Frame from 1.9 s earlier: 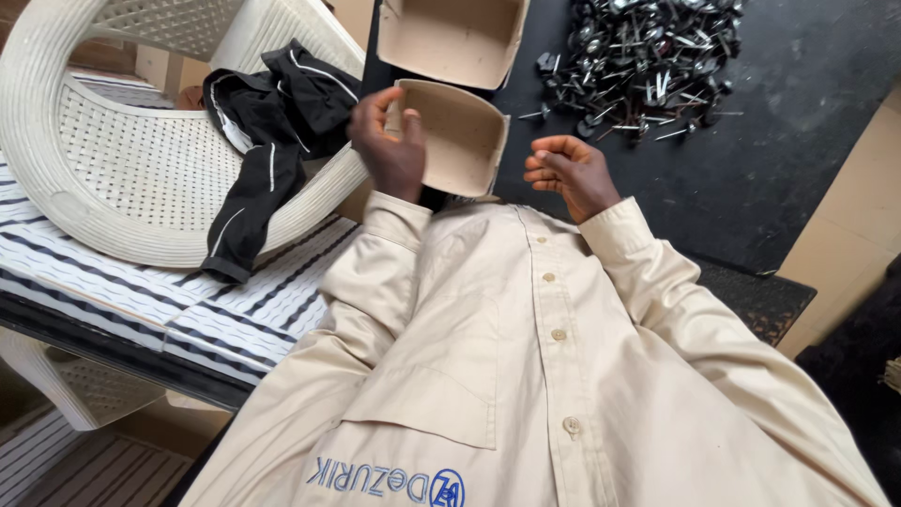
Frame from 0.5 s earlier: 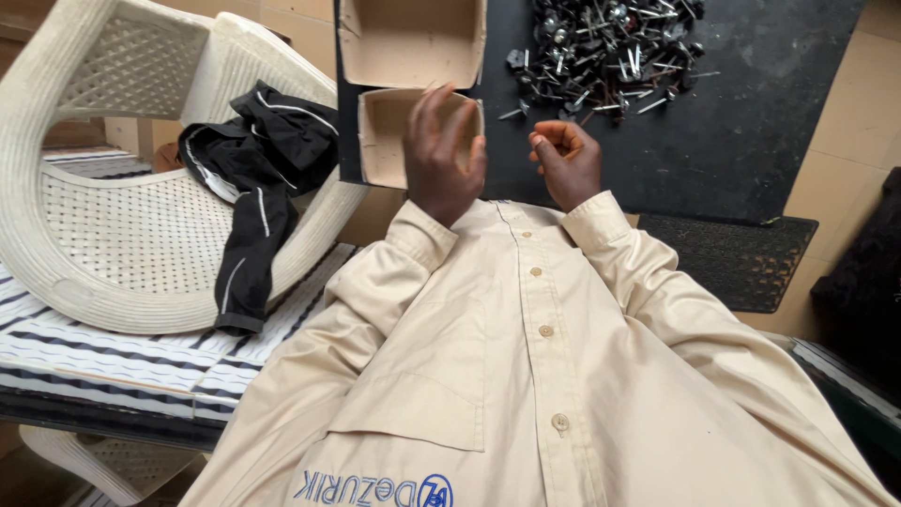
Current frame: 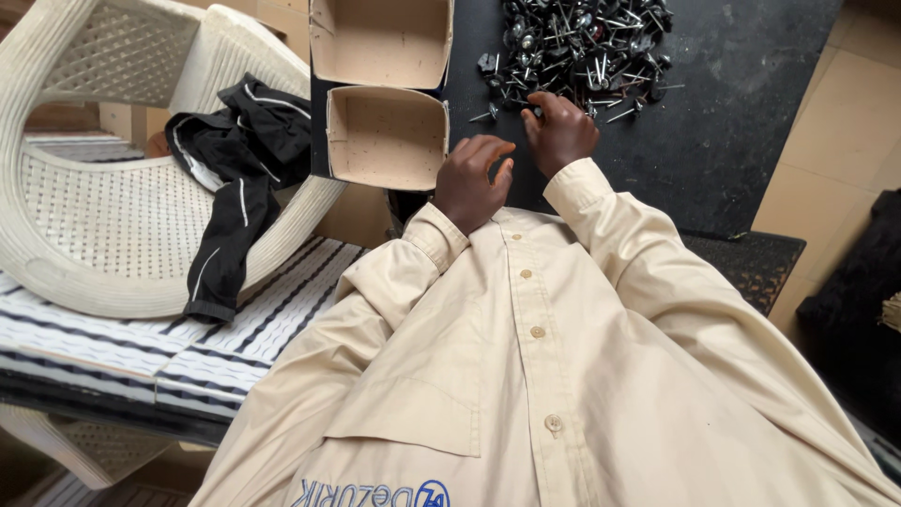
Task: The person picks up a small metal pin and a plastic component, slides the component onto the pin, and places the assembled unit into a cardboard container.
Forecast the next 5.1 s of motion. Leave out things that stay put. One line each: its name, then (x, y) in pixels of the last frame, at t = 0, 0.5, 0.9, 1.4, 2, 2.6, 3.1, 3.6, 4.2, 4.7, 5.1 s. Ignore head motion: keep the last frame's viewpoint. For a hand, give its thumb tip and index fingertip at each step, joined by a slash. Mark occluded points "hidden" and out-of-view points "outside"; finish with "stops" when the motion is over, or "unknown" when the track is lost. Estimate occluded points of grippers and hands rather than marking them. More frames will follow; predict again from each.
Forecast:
metal pin with black cap: (535, 111) (539, 130) (513, 176) (469, 167) (351, 163) (339, 165) (352, 165) (351, 167) (345, 169) (350, 166) (352, 164)
left hand: (507, 164)/(510, 149) (505, 166)/(507, 148) (506, 182)/(511, 158) (466, 174)/(461, 162) (325, 165)/(318, 155) (329, 178)/(321, 150) (328, 179)/(317, 151) (332, 182)/(322, 153) (333, 185)/(323, 156) (332, 186)/(320, 158) (342, 173)/(335, 153)
right hand: (525, 114)/(533, 101) (551, 131)/(553, 138) (519, 180)/(524, 173) (475, 168)/(481, 160) (359, 163)/(356, 159) (345, 166)/(342, 161) (365, 169)/(354, 154) (361, 168)/(352, 159) (355, 173)/(348, 163) (357, 166)/(353, 159) (369, 159)/(365, 157)

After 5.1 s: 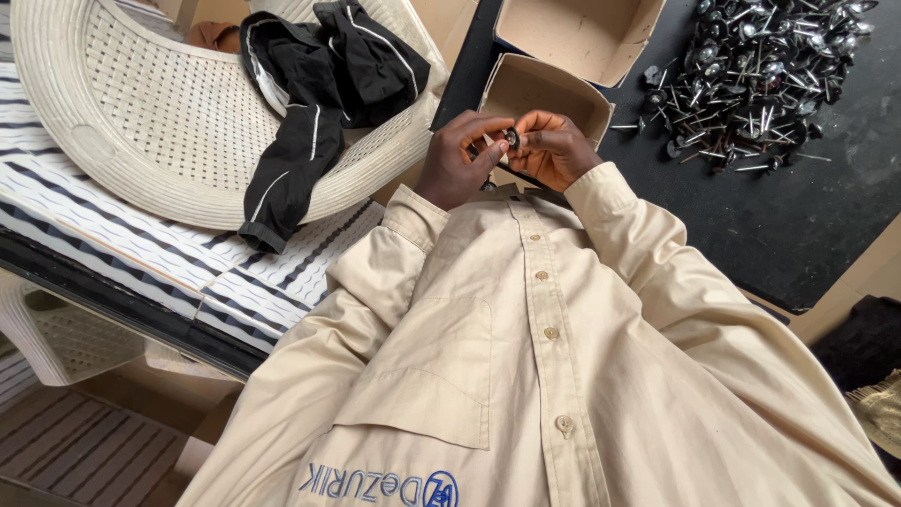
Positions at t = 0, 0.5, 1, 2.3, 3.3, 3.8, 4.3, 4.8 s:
metal pin with black cap: (511, 138) (517, 126) (524, 135) (527, 132) (476, 132) (472, 131) (493, 130) (493, 130)
left hand: (507, 145)/(508, 122) (512, 138)/(506, 130) (523, 147)/(521, 136) (523, 140)/(524, 131) (454, 140)/(450, 124) (452, 146)/(451, 128) (462, 123)/(460, 108) (623, 147)/(594, 159)
right hand: (524, 137)/(520, 133) (530, 139)/(532, 123) (535, 149)/(535, 140) (549, 128)/(538, 122) (478, 132)/(476, 121) (475, 133)/(470, 117) (496, 135)/(496, 121) (639, 153)/(656, 122)

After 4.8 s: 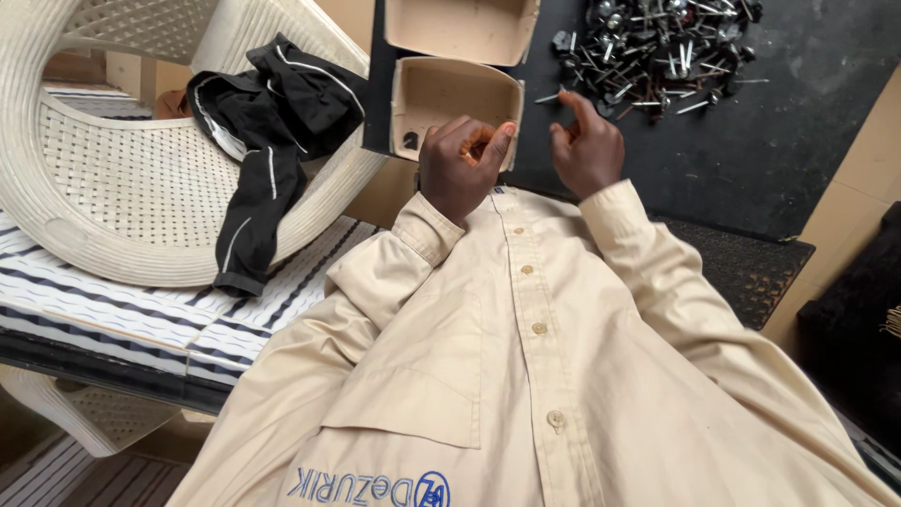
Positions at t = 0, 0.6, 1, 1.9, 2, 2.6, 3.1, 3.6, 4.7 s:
metal pin with black cap: (552, 97) (577, 118) (597, 127) (567, 132) (561, 135) (547, 135) (561, 125) (524, 136) (450, 139)
left hand: (513, 130)/(492, 148) (587, 143)/(576, 139) (610, 136)/(605, 130) (573, 145)/(573, 138) (567, 146)/(564, 142) (546, 141)/(548, 126) (566, 132)/(564, 119) (530, 150)/(523, 136) (424, 154)/(421, 141)
right hand: (557, 128)/(563, 95) (589, 121)/(593, 105) (620, 140)/(623, 111) (585, 143)/(580, 130) (579, 146)/(576, 133) (564, 145)/(566, 131) (590, 140)/(586, 124) (540, 145)/(542, 130) (445, 143)/(439, 134)

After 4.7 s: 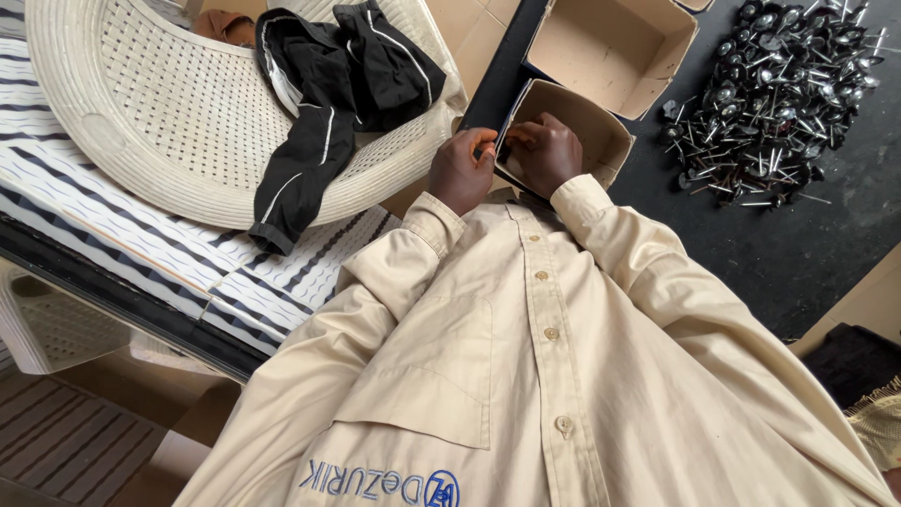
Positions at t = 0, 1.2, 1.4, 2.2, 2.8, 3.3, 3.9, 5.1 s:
left hand: (492, 149)/(492, 135) (492, 159)/(492, 135) (494, 160)/(492, 134) (497, 161)/(492, 133) (498, 161)/(489, 129) (497, 164)/(487, 130) (492, 160)/(488, 126) (474, 162)/(482, 131)
right hand: (512, 144)/(509, 133) (514, 144)/(509, 131) (512, 145)/(510, 133) (519, 145)/(521, 126) (515, 144)/(516, 133) (512, 144)/(513, 135) (519, 147)/(520, 138) (509, 161)/(504, 153)

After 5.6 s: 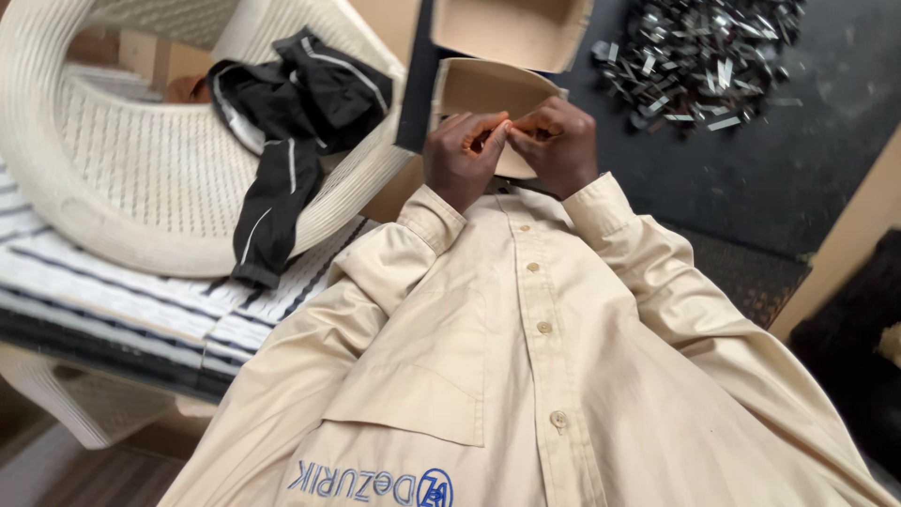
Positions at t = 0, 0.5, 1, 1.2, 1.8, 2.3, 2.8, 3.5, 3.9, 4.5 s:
metal pin with black cap: (638, 121) (638, 121) (667, 126) (665, 132) (657, 157) (666, 155) (671, 155) (686, 155) (686, 151) (651, 161)
left hand: (507, 126)/(501, 117) (591, 144)/(602, 117) (629, 152)/(641, 128) (631, 155)/(641, 128) (643, 173)/(642, 154) (646, 171)/(647, 156) (645, 166)/(643, 156) (664, 171)/(660, 161) (657, 162)/(659, 150) (622, 150)/(622, 153)
right hand: (509, 131)/(520, 127) (636, 141)/(654, 134) (669, 117)/(673, 119) (670, 125)/(670, 127) (656, 149)/(642, 150) (654, 167)/(653, 157) (656, 171)/(655, 154) (662, 170)/(668, 156) (660, 165)/(667, 152) (646, 169)/(651, 150)

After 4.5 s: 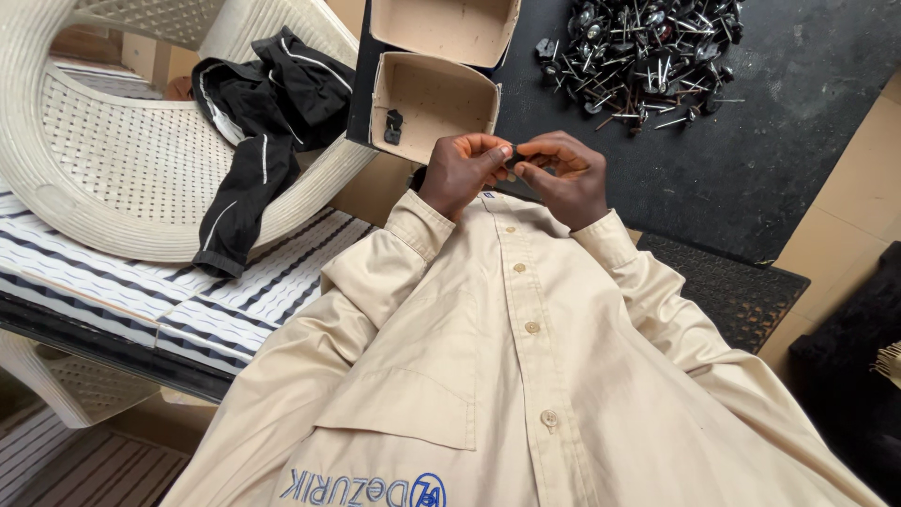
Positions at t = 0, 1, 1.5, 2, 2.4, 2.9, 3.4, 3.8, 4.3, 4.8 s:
metal pin with black cap: (512, 159) (430, 106) (414, 94) (418, 91) (418, 97) (419, 92) (413, 87) stops
rusty pin with black cap: (611, 120) (611, 120) (611, 120) (611, 120) (611, 120) (611, 120) (611, 120) (611, 120) (611, 120) (714, 72)
left hand: (505, 149)/(510, 152) (350, 120)/(339, 87) (368, 137)/(354, 85) (365, 138)/(357, 87) (364, 137)/(355, 85) (360, 136)/(349, 85) (417, 94)/(414, 80) (546, 123)/(511, 136) (608, 128)/(581, 140) (619, 131)/(592, 143)
right hand: (519, 168)/(522, 149) (413, 109)/(415, 99) (389, 93)/(389, 83) (390, 87)/(387, 76) (386, 93)/(384, 82) (390, 96)/(382, 75) (430, 92)/(433, 82) (575, 117)/(582, 114) (632, 101)/(637, 117) (640, 102)/(641, 117)

